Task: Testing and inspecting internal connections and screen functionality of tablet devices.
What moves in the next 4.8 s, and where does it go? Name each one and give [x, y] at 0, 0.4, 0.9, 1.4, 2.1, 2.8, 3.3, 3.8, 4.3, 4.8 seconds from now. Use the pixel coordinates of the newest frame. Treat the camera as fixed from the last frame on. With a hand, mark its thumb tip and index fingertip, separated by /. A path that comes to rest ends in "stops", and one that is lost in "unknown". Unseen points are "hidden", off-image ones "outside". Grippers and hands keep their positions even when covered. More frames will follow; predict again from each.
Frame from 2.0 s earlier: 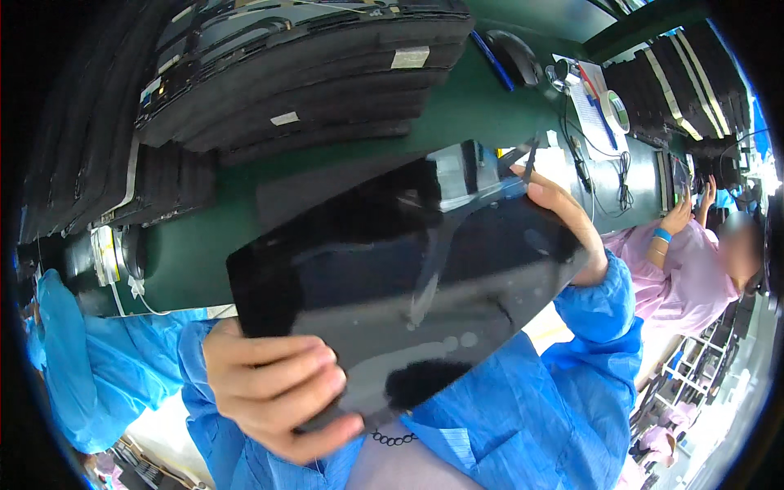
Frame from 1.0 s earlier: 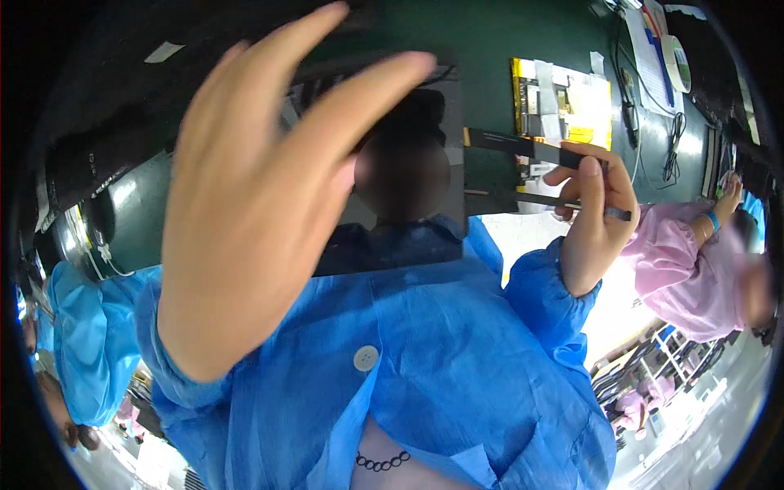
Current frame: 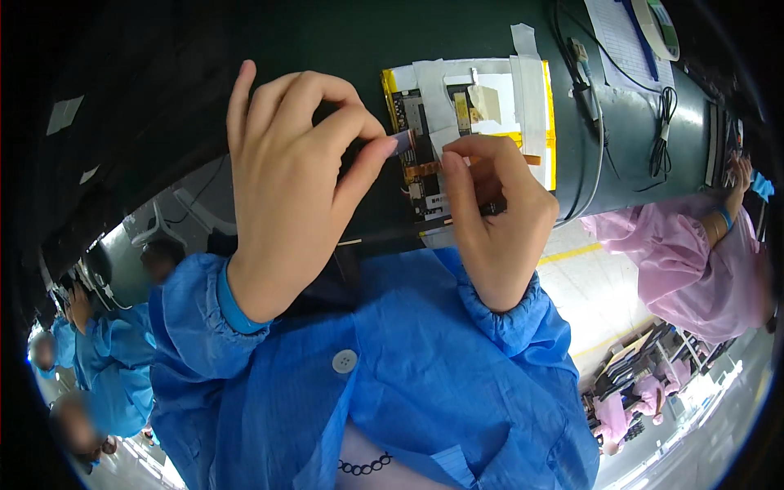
left hand: [371, 141]/[357, 142] [363, 148]/[350, 152] [365, 152]/[351, 157] [373, 152]/[366, 154] [444, 273]/[457, 239] [393, 189]/[399, 182] [381, 176]/[388, 169] [386, 171]/[391, 163] [386, 171]/[391, 163] [395, 193]/[393, 158]
right hand: [455, 160]/[457, 155] [444, 167]/[452, 165] [446, 167]/[453, 163] [428, 192]/[422, 162] [480, 245]/[498, 207] [445, 190]/[460, 156] [491, 170]/[487, 156] [458, 198]/[450, 175] [453, 205]/[432, 170] [529, 143]/[498, 98]

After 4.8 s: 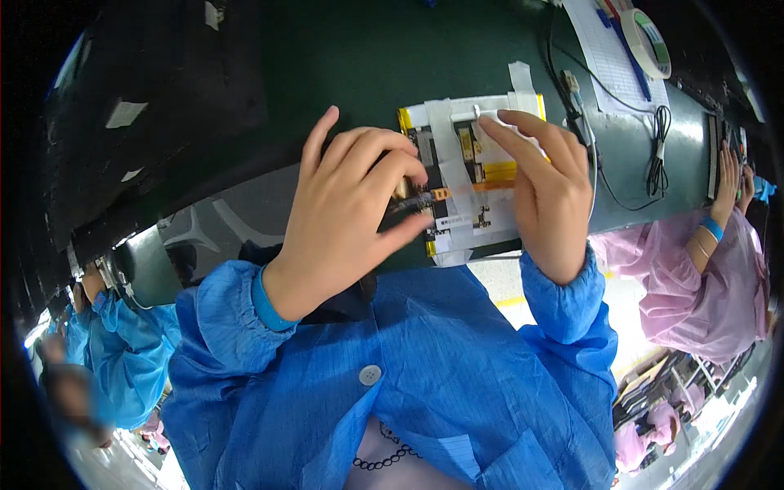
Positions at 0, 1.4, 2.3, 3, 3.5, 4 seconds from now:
black tablet screen with ribbon cables: [260, 233] [262, 246] [249, 250] [249, 250] [251, 251] [245, 251]
left hand: [410, 215]/[408, 183] [278, 319]/[187, 280] [143, 311]/[146, 245] [276, 319]/[267, 295] [191, 255]/[177, 219] [235, 296]/[173, 262]
right hand: [527, 170]/[496, 131] [525, 146]/[510, 117] [514, 152]/[507, 124] [503, 180]/[495, 122] [397, 300]/[364, 287] [358, 302]/[328, 292]

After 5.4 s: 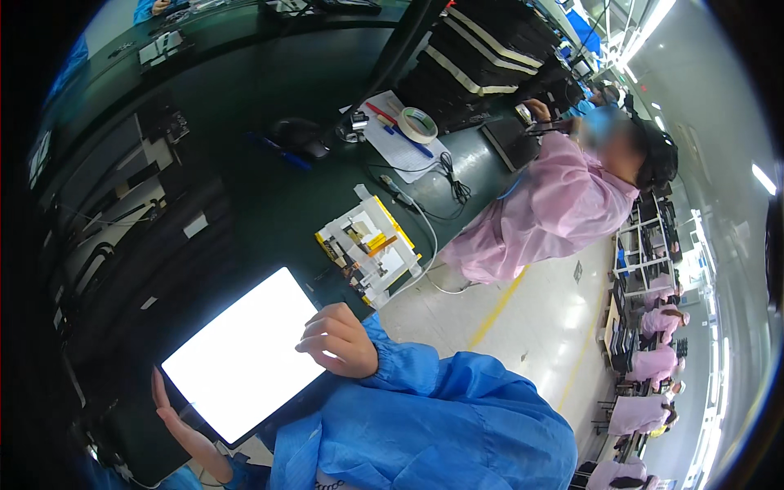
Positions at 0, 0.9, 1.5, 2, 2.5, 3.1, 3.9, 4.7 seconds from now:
black tablet screen with ribbon cables: [243, 355] [256, 358] [258, 352] [254, 353] [215, 408] [253, 355] stops
clear protective film: hidden [241, 411] [244, 403] [251, 369] [204, 396] [295, 293] [259, 355] [247, 365]
left hand: [155, 411]/[154, 371] [171, 429]/[139, 375] [173, 422]/[123, 378] [185, 388]/[171, 380] [170, 394]/[161, 357] [205, 405]/[169, 374] [244, 391]/[216, 349] [236, 430]/[221, 408]
right hand: [302, 344]/[297, 343] [308, 464]/[263, 454] [293, 460]/[265, 455] [298, 375]/[281, 365] [295, 432]/[263, 364] [352, 306]/[347, 303] [293, 379]/[278, 368] [278, 393]/[252, 386]

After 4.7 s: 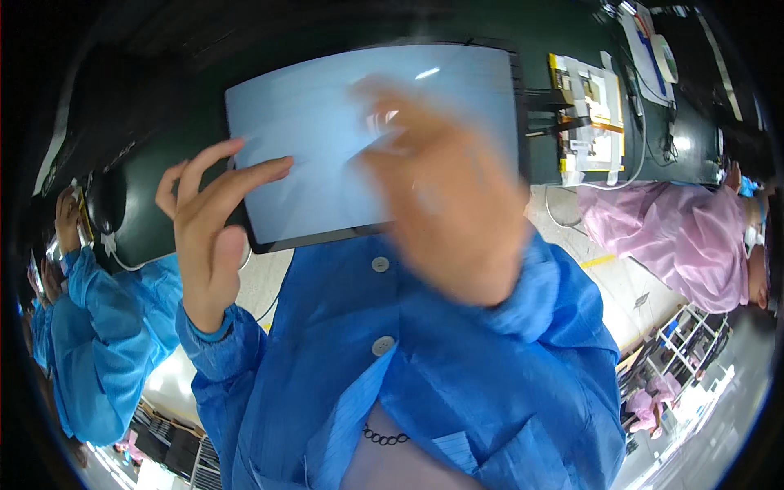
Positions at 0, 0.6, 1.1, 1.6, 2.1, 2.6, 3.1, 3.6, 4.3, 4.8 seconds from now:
black cable with silver USB adapter: hidden hidden hidden hidden hidden [701, 142] [537, 138] [537, 144] [546, 141] [543, 141]
left hand: [288, 227]/[283, 182] [351, 178]/[333, 117] [456, 202]/[487, 178] [293, 169]/[299, 136] [271, 191]/[276, 155] [464, 222]/[496, 208] [427, 78]/[435, 22] [308, 153]/[267, 78] [308, 225]/[233, 163] [344, 222]/[230, 156]
right hand: [394, 204]/[368, 171] [583, 218]/[572, 197] [624, 72]/[635, 81] [666, 102]/[666, 109] [623, 36]/[630, 39] [734, 112]/[739, 101] [537, 154]/[551, 149] [539, 160]/[552, 153] [552, 153]/[556, 143] [552, 152]/[555, 140]

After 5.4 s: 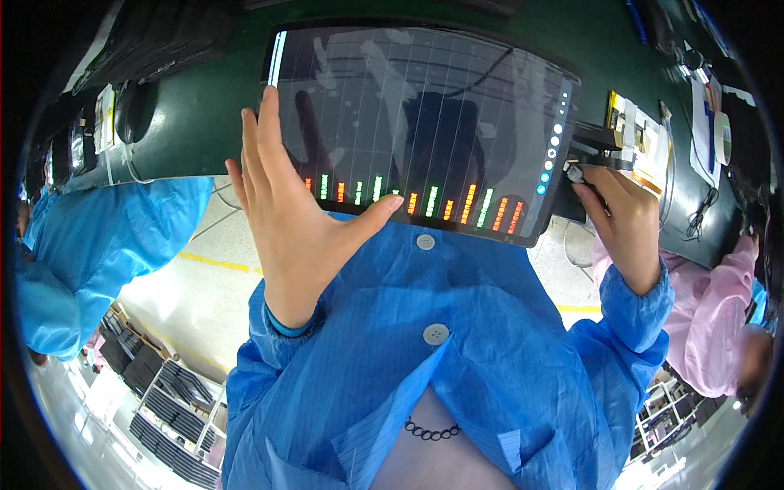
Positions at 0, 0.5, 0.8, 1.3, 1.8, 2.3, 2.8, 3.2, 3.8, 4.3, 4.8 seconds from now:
black tablet screen with ribbon cables: [416, 122] [413, 128] [416, 128] [418, 123] [419, 118] [417, 124] [417, 124] [417, 124] [417, 124] [408, 121] [397, 123]
black cable with silver USB adapter: [575, 173] [570, 173] [568, 176] [563, 176] [570, 175] [570, 175] [570, 175] [570, 175] [570, 175] [566, 171] [551, 177]
black computer mouse: hidden hidden hidden hidden hidden [647, 6] [646, 19] [651, 20] [645, 22] [656, 31] [656, 31]
left hand: [381, 193]/[273, 93] [289, 105]/[255, 32] [293, 114]/[259, 23] unknown
right hand: [580, 188]/[588, 179] [571, 189]/[581, 181] [576, 193]/[581, 180] [573, 192]/[579, 185] [575, 204]/[595, 199] [650, 19]/outside [646, 30]/[651, 1] [652, 30]/[660, 0] [646, 34]/[650, 3] [565, 190]/[576, 180] [554, 190]/[555, 177]

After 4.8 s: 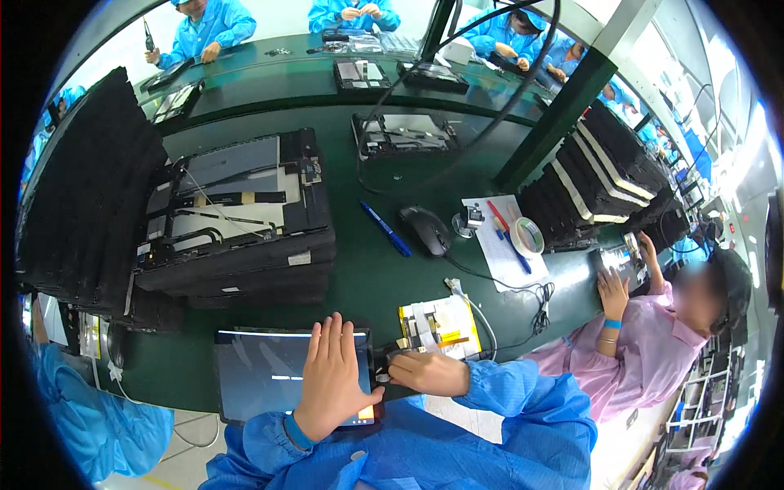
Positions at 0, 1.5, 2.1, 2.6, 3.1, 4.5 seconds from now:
black computer mouse: [425, 230] [425, 230] [425, 230] [425, 230] [431, 216] [423, 241]
left hand: [377, 388]/[346, 326] [194, 369]/[185, 340] [223, 381]/[210, 336] [188, 391]/[177, 354] [137, 464]/[128, 365] [375, 381]/[343, 315]
right hand: [398, 381]/[394, 373] [398, 384]/[407, 378] [399, 380]/[406, 372] [438, 336]/[432, 328] [428, 223]/[428, 197] [406, 380]/[405, 374]

